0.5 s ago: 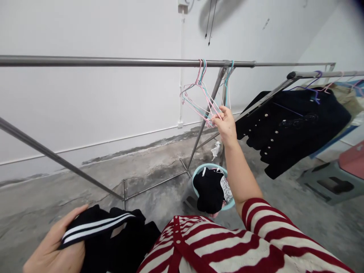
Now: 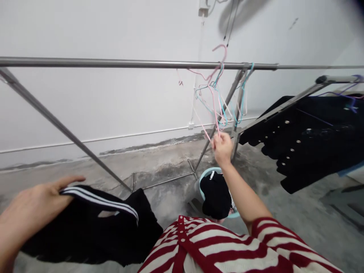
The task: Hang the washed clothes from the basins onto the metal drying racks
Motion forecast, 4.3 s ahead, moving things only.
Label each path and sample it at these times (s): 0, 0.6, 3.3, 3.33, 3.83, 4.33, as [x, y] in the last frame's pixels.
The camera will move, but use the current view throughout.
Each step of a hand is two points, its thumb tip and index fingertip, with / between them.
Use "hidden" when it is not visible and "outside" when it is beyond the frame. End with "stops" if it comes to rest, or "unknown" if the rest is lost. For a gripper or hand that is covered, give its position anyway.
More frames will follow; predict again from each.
black jacket with striped collar: [120, 206] [118, 190] [145, 182] [145, 183] [145, 184] [144, 195]
pink wire hanger: [206, 95] [206, 154] [153, 146] [152, 146] [148, 143] [159, 158]
right hand: [214, 136]/[214, 139] [202, 171]/[201, 156] [198, 133]/[199, 136] [198, 131]/[199, 135] [183, 169]/[178, 170] [188, 165]/[187, 162]

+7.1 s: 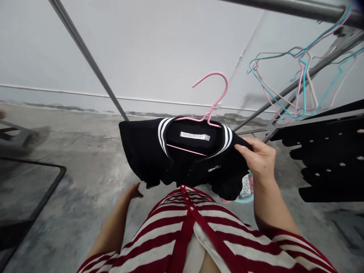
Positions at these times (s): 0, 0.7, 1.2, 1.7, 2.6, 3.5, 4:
black jacket with striped collar: [179, 159] [192, 169] [188, 175] [200, 168] [217, 173] [164, 140] [137, 116]
pink wire hanger: [202, 125] [219, 140] [195, 130] [180, 119] [244, 129] [153, 54] [118, 11]
left hand: [150, 179]/[145, 180] [195, 144]/[186, 141] [180, 134]/[178, 130] [158, 127]/[161, 118] [163, 134]/[161, 133] [142, 170]/[144, 163] [115, 188]/[119, 184]
right hand: [234, 145]/[236, 142] [242, 158]/[241, 154] [249, 153]/[247, 151] [269, 144]/[262, 147] [265, 151]/[262, 149] [179, 104]/[186, 107] [137, 63]/[145, 71]

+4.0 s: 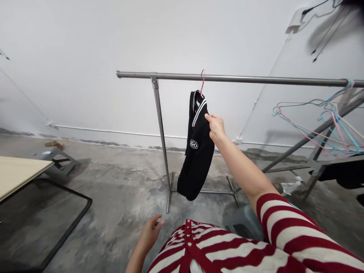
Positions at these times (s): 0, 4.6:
black jacket with striped collar: [197, 148] [202, 127]
left hand: [163, 221]/[162, 217] [233, 225]/[224, 227]
right hand: [204, 114]/[208, 118] [317, 211]/[321, 214]

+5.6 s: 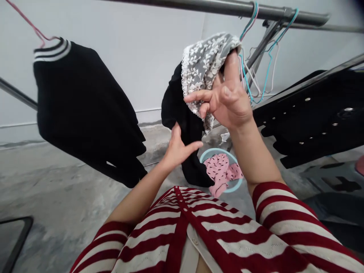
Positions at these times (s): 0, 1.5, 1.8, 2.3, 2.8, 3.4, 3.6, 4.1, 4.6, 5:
black top with white lace collar: [191, 106] [177, 156] [177, 152] [176, 154] [181, 141] [172, 166] [174, 168] [165, 174] [164, 178] [159, 180]
turquoise wire hanger: [245, 57] [245, 57] [245, 57] [245, 57] [245, 57] [245, 57] [245, 57] [245, 57] [238, 56] [252, 32]
left hand: [200, 142]/[187, 122] [182, 126]/[189, 122] [153, 137]/[158, 126] [155, 139]/[157, 132] [148, 128]/[150, 109] [147, 149]/[148, 144] [159, 159]/[162, 155] [154, 163]/[157, 155] [151, 165]/[158, 158] [147, 167]/[154, 162]
right hand: [222, 92]/[218, 39] [189, 135]/[189, 122] [196, 127]/[190, 122] [192, 142]/[188, 140] [217, 137]/[211, 126] [200, 159]/[191, 156] [204, 159]/[197, 159] [242, 104]/[241, 99] [242, 92]/[243, 89] [252, 89]/[243, 94]

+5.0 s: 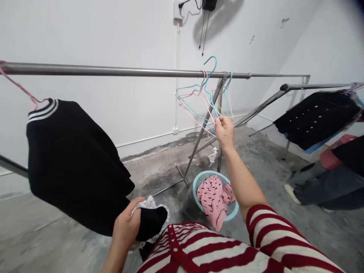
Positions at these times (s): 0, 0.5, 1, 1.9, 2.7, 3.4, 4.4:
black top with white lace collar: [151, 222] [148, 196] [155, 181] [173, 199] [155, 193] [166, 189] [174, 185]
turquoise wire hanger: [202, 99] [190, 170] [181, 183] [195, 188] [177, 168] [154, 164] [154, 176]
left hand: [137, 208]/[144, 200] [134, 165]/[134, 160] [165, 173]/[167, 167] [182, 179]/[181, 175] [156, 168]/[157, 165] [138, 169]/[140, 166] [152, 178]/[153, 175]
right hand: [219, 121]/[214, 124] [202, 168]/[199, 165] [182, 184]/[179, 184] [197, 183]/[194, 182] [179, 177]/[180, 179] [210, 158]/[201, 166] [199, 179]/[198, 170]

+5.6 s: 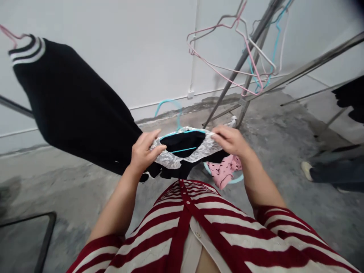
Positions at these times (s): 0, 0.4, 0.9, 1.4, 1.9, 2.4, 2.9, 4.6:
black top with white lace collar: [182, 155] [185, 152] [189, 150] [187, 148] [186, 155] [177, 133] [145, 104] [130, 104]
turquoise wire hanger: [181, 136] [207, 127] [207, 123] [186, 118] [184, 123] [150, 57] [123, 47] [108, 34]
pink garment with black dashes: [225, 171] [225, 171] [225, 171] [225, 171] [225, 171] [225, 171] [225, 171] [232, 158]
left hand: [162, 146]/[159, 132] [134, 142]/[136, 142] [169, 130]/[173, 122] [158, 124]/[161, 122] [151, 129]/[150, 120] [154, 177]/[156, 171] [142, 186]/[145, 181] [188, 175]/[189, 173]
right hand: [213, 136]/[211, 137] [238, 133]/[237, 133] [238, 130]/[236, 131] [244, 133]/[241, 131] [220, 138]/[220, 142] [170, 86]/[175, 90] [128, 74]/[134, 80] [232, 161]/[230, 159]

